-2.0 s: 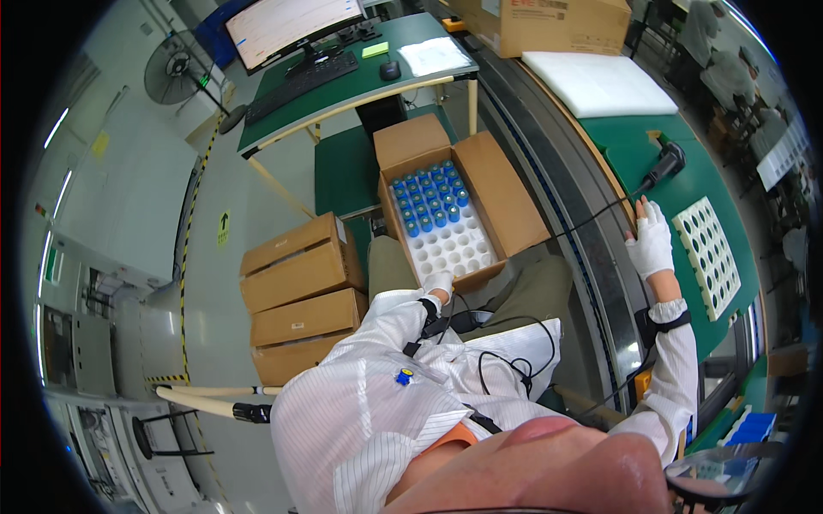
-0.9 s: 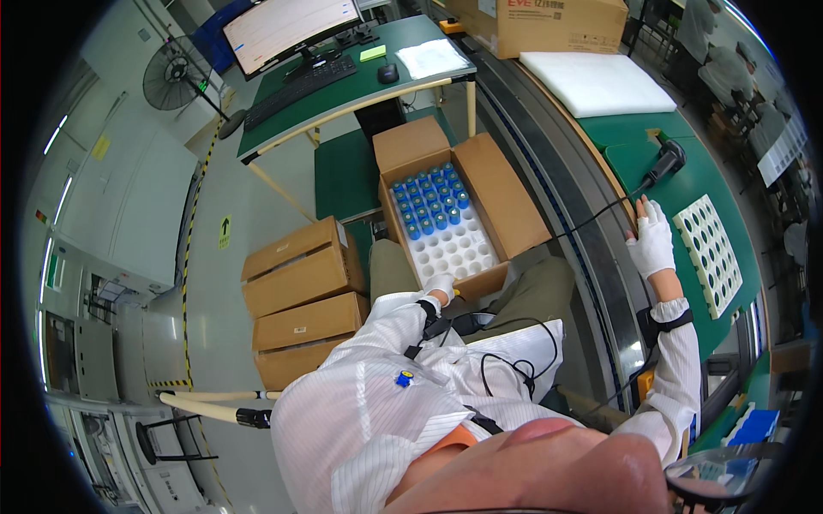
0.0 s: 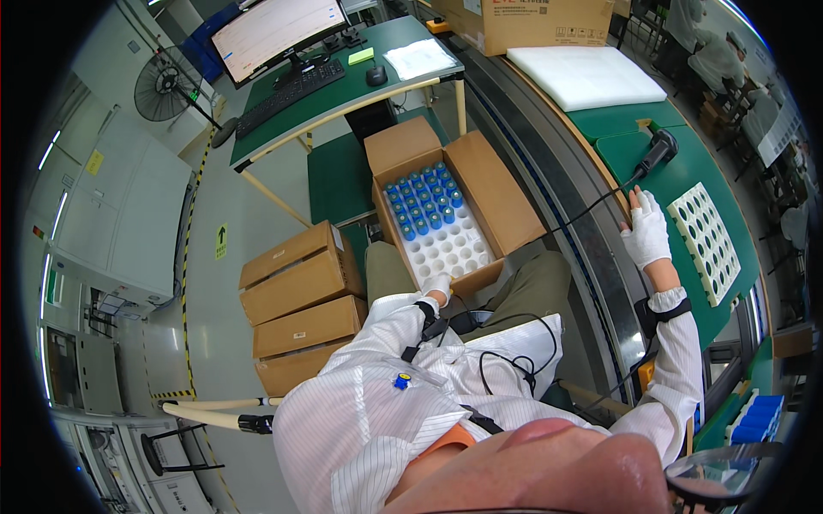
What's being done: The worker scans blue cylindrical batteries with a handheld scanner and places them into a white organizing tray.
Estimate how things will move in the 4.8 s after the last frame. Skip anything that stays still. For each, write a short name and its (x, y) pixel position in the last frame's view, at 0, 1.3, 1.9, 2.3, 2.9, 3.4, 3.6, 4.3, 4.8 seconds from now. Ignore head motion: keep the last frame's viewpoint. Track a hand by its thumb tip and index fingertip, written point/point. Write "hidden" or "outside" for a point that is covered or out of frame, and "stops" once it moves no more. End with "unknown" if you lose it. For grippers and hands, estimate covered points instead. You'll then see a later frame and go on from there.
black handheld barcode scanner: (658, 150) (658, 150) (661, 147) (660, 147) (696, 179) (679, 160) (663, 149) (755, 280) (732, 238)
left hand: (451, 289)/(450, 281) (451, 293)/(447, 281) (451, 291)/(448, 282) (461, 295)/(450, 284) (463, 291)/(452, 281) (462, 290)/(452, 281) (461, 290)/(453, 282) (468, 293)/(456, 281) (468, 290)/(457, 282)
right hand: (628, 225)/(633, 192) (626, 223)/(632, 194) (631, 161)/(656, 147) (641, 155)/(668, 150) (678, 199)/(687, 194) (663, 158)/(663, 163) (649, 144)/(646, 149) (740, 272)/(738, 278) (718, 236)/(716, 238)

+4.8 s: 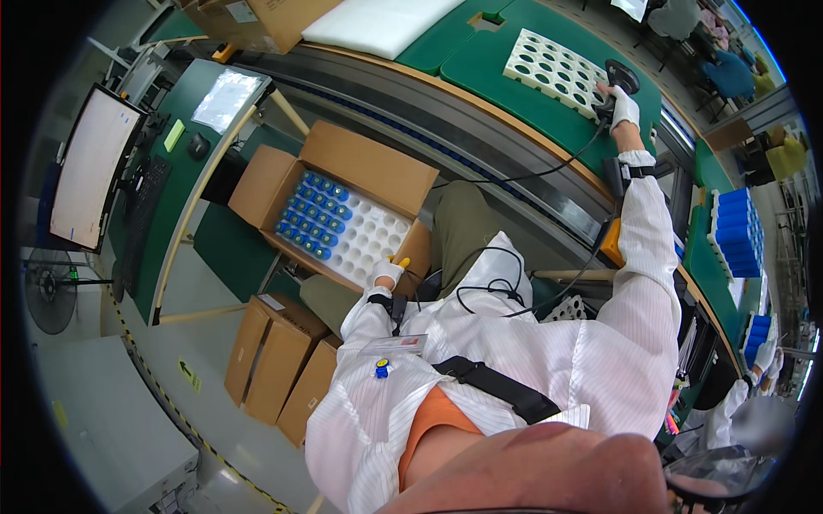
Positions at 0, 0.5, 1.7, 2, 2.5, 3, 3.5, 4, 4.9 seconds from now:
black handheld barcode scanner: (620, 78) (631, 95) (643, 108) (632, 99) (624, 93) (633, 108) (530, 120) (522, 143) (562, 124)
blue cylindrical battery: (337, 226) (337, 226) (334, 203) (366, 235) (364, 219) (374, 171) (413, 163) (453, 151) (597, 46)
left hand: (406, 261)/(392, 260) (358, 233)/(347, 228) (345, 215)/(332, 209) (370, 243)/(357, 243) (355, 210)/(366, 211) (352, 147)/(378, 149) (404, 136)/(413, 143) (462, 165)/(442, 137) (602, 45)/(598, 29)
right hand: (606, 84)/(603, 86) (619, 105)/(626, 111) (640, 120)/(645, 117) (625, 105)/(641, 111) (617, 102)/(619, 105) (638, 84)/(629, 78) (525, 148)/(516, 141) (521, 172)/(515, 172) (543, 161)/(538, 144)

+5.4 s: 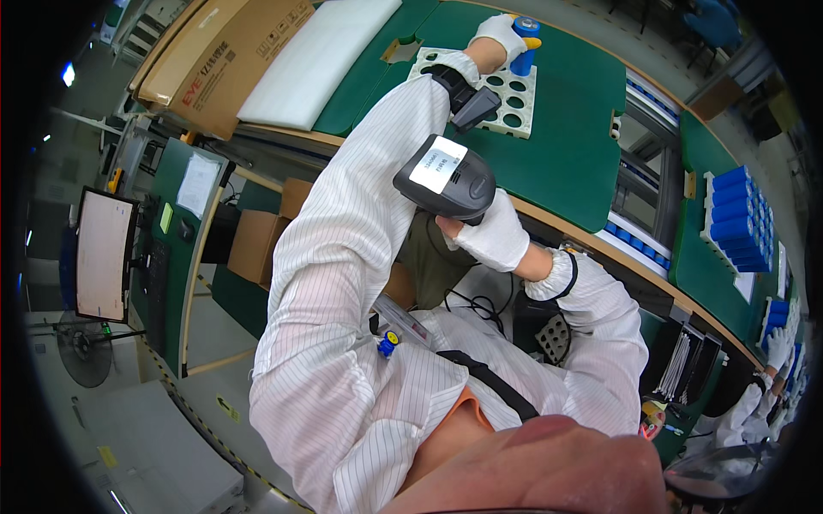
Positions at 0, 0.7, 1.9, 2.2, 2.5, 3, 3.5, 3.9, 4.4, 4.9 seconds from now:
black handheld barcode scanner: (445, 179) (450, 174) (488, 139) (448, 136) (441, 142) (429, 150) (423, 152) (434, 197) (431, 213) (420, 231)
blue cylindrical battery: hidden hidden (329, 269) (322, 269) (324, 270) (331, 272) (347, 286) (335, 263) (338, 263) (348, 256)
left hand: (538, 44)/(520, 28) (543, 46)/(520, 27) (332, 274)/(322, 265) (327, 273)/(316, 262) (325, 273)/(317, 267) (329, 278)/(316, 274) (349, 265)/(344, 276) (331, 251)/(338, 249) (335, 239)/(347, 237) (380, 248)/(351, 236)
right hand: (439, 224)/(435, 206) (441, 216)/(441, 200) (474, 176)/(475, 169) (444, 172)/(455, 168) (439, 175)/(451, 168) (432, 183)/(444, 173) (430, 187)/(440, 171) (438, 232)/(442, 222) (440, 242)/(437, 237) (427, 262)/(428, 258)

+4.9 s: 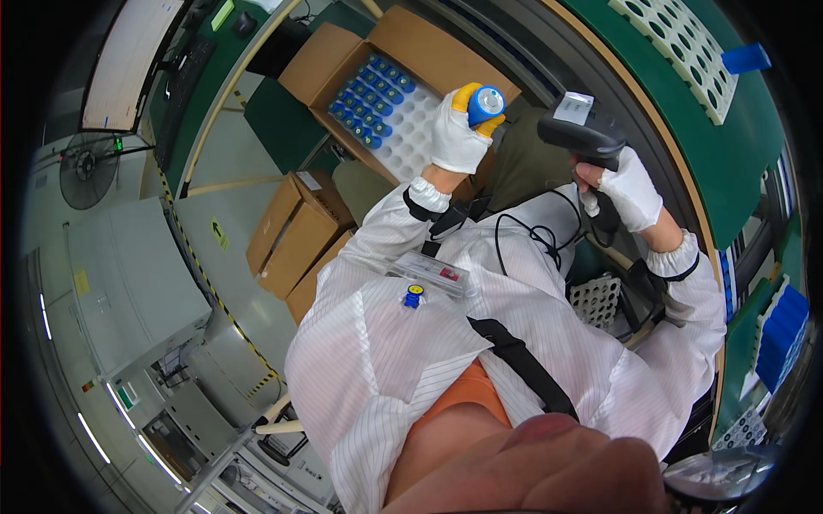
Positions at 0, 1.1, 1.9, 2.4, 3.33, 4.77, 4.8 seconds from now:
black handheld barcode scanner: (583, 130) (620, 149) (643, 134) (625, 126) (659, 138) (624, 122) (623, 121)
blue cylindrical battery: (484, 107) (753, 71) (756, 68) (752, 65) (747, 70) stops
blue cylindrical battery: (383, 130) hidden hidden hidden (390, 105) (404, 142) (409, 146)
right hand: (576, 168)/(572, 163) (593, 197)/(611, 167) (612, 165)/(622, 143) (600, 168)/(614, 145) (616, 156)/(627, 127) (609, 150)/(610, 132) (609, 149)/(611, 131)

